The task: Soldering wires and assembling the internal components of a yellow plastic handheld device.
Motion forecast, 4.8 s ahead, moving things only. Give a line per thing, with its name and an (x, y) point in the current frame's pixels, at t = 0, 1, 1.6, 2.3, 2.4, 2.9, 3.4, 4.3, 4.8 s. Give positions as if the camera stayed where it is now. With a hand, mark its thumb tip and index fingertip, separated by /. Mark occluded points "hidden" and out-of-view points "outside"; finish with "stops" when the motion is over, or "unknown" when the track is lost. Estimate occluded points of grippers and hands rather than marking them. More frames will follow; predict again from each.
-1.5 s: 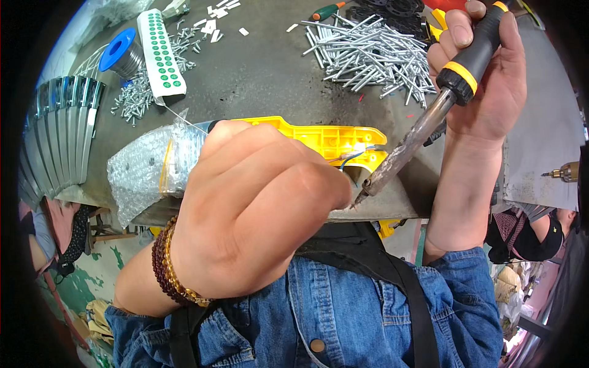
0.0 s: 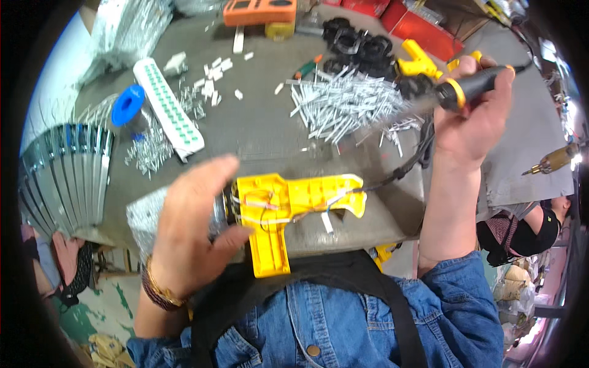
yellow device with bubble-wrapped blade: (258, 202) (281, 210) (274, 218) (274, 211) (275, 211) (275, 211) (277, 210) stops
black power cord: (401, 171) (423, 184) (414, 187) (407, 195) (404, 195) (407, 192) (409, 193) (410, 188) (403, 188)
left hand: (239, 226)/(234, 168) (269, 231)/(263, 220) (269, 224)/(263, 219) (268, 225)/(260, 219) (268, 226)/(260, 220) (268, 229)/(259, 222) (271, 227)/(260, 219) (269, 226)/(261, 217) (271, 226)/(264, 213)
right hand: (509, 74)/(480, 56) (349, 210)/(347, 197) (328, 216)/(326, 205) (306, 221)/(312, 208) (306, 218)/(315, 205) (310, 211)/(315, 200) (307, 219)/(307, 205) (309, 208)/(316, 199) (306, 210)/(311, 204)

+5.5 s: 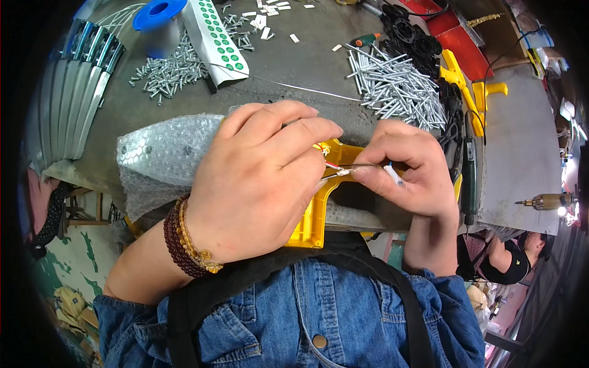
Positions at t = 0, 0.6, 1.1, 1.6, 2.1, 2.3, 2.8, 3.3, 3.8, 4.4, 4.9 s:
yellow device with bubble-wrapped blade: (325, 169) (326, 170) (326, 168) (326, 172) (325, 172) (322, 171) (315, 171) (295, 162) (300, 158) stops
black power cord: (456, 170) (455, 172) (453, 172) (453, 172) (457, 148) (454, 167) (419, 145) stops
thermostat switch with thin probe: outside outside outside outside outside outside outside outside outside outside (357, 264)
left hand: (306, 185)/(300, 174) (305, 184)/(302, 170) (307, 184)/(303, 172) (306, 186)/(301, 174) (305, 188)/(301, 176) (302, 188)/(298, 176) (288, 180)/(297, 170) (273, 183)/(313, 142) (228, 40)/(244, 0) outside (267, 282)/(272, 265)
right hand: (353, 178)/(360, 168) (354, 180)/(358, 170) (348, 181)/(349, 170) (355, 193)/(353, 180) (370, 180)/(373, 168) (366, 183)/(359, 173) (409, 126)/(410, 115) (306, 203)/(306, 194) (358, 252)/(356, 242) (425, 229)/(407, 180) (366, 282)/(360, 269)

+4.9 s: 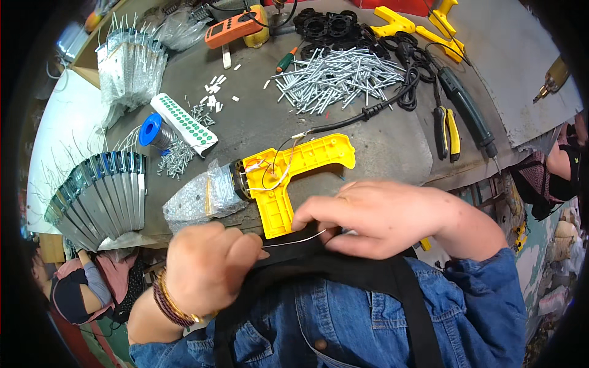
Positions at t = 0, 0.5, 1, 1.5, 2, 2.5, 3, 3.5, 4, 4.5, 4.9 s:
yellow device with bubble-wrapped blade: (258, 177) (258, 177) (260, 177) (270, 185) (269, 187) (270, 187) (268, 187) (266, 186) (273, 186) (286, 169) (284, 177)
thermostat switch with thin probe: (318, 236) (302, 252) (346, 176) (322, 192) (315, 213) (313, 211) (273, 196) (292, 198) (315, 201) (343, 203) (323, 220)
left hand: (255, 263)/(251, 249) (269, 265)/(263, 261) (227, 214)/(218, 168) (242, 219)/(222, 189) (242, 223)/(221, 200) (242, 221)/(221, 199) (241, 220)/(220, 201) (244, 217)/(226, 189) (261, 208)/(259, 181) (291, 215)/(292, 200) (282, 223)/(269, 216)
right hand: (330, 250)/(317, 238) (340, 253)/(323, 248) (401, 182)/(356, 167) (386, 211)/(342, 188) (380, 231)/(330, 206) (374, 226)/(328, 207) (323, 209)/(294, 194) (303, 203)/(280, 184) (326, 196)/(301, 178) (350, 217)/(325, 191) (324, 223)/(311, 217)

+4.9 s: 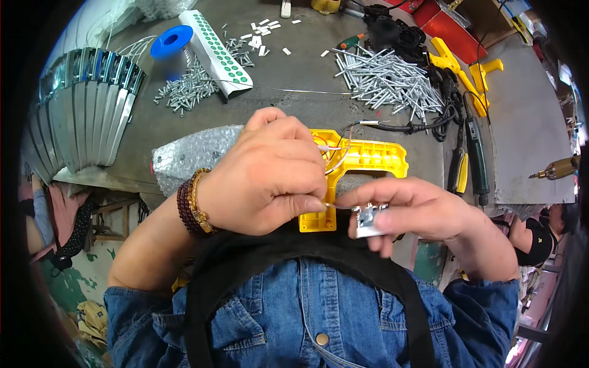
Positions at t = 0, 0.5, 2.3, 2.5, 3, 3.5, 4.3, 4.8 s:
black and yellow soldering iron: hidden hidden hidden hidden hidden outside (402, 109) (400, 109)
yellow device with bubble-wrapped blade: (324, 158) (321, 148) (302, 137) stops
thermostat switch with thin probe: (370, 219) (323, 206) (323, 184) stops
strand of solder wire: (302, 91) (302, 91) (302, 91) (327, 89) (281, 184) (305, 181) (299, 155) (301, 156)
left hand: (316, 210)/(305, 198) (304, 238)/(286, 209) (309, 101)/(305, 84) (305, 89)/(299, 79) (257, 188)/(263, 176) (257, 192)/(274, 181) (269, 152)/(271, 147) (272, 153)/(271, 149)
right hand: (371, 223)/(341, 210) (328, 224)/(314, 202) (381, 155)/(384, 140) (468, 55)/(465, 40) outside outside (458, 71)/(429, 57) (461, 72)/(430, 56)

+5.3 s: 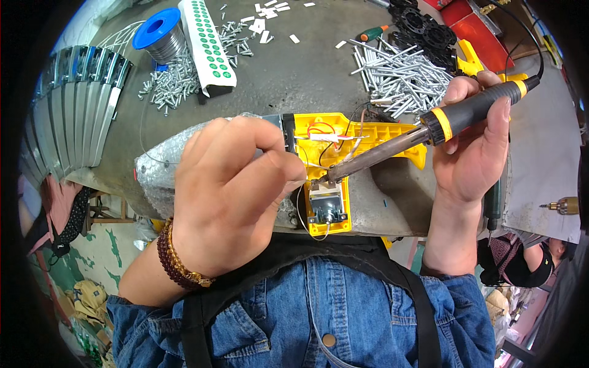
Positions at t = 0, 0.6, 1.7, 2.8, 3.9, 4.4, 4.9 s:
black and yellow soldering iron: (431, 129) (430, 129) (430, 133) hidden (438, 135) (446, 138) (462, 138)
strand of solder wire: (311, 180) (262, 181) (261, 195) stops
left hand: (279, 177)/(279, 174) (262, 187)/(264, 175) (314, 150)/(331, 126) (313, 161)/(337, 131) (313, 162)/(339, 133) (315, 164)/(340, 132) (329, 158)/(349, 131)

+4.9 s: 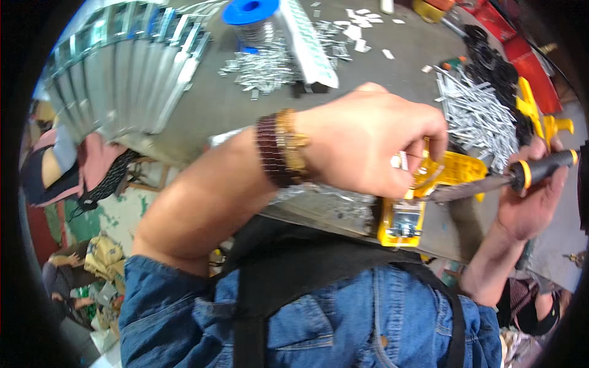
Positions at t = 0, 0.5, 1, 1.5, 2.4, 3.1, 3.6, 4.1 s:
black and yellow soldering iron: (514, 177) (515, 177) (510, 176) (505, 175) (497, 162) (497, 163) (498, 162) (494, 165)
strand of solder wire: (337, 198) (337, 198) (337, 198) (337, 198) (395, 192) (396, 193) (398, 194) hidden
left hand: (407, 176)/(427, 154) (403, 177)/(421, 156) (395, 179)/(417, 161) (317, 208)/(333, 175) (365, 178)/(374, 175) (375, 182)/(383, 176) (373, 184)/(387, 179) (437, 144)/(430, 125)
right hand: (563, 173)/(550, 134) (556, 173)/(547, 137) (564, 174)/(549, 130) (564, 172)/(548, 128) (557, 155)/(539, 117) (558, 159)/(540, 120) (551, 155)/(539, 118) (544, 148)/(537, 121)

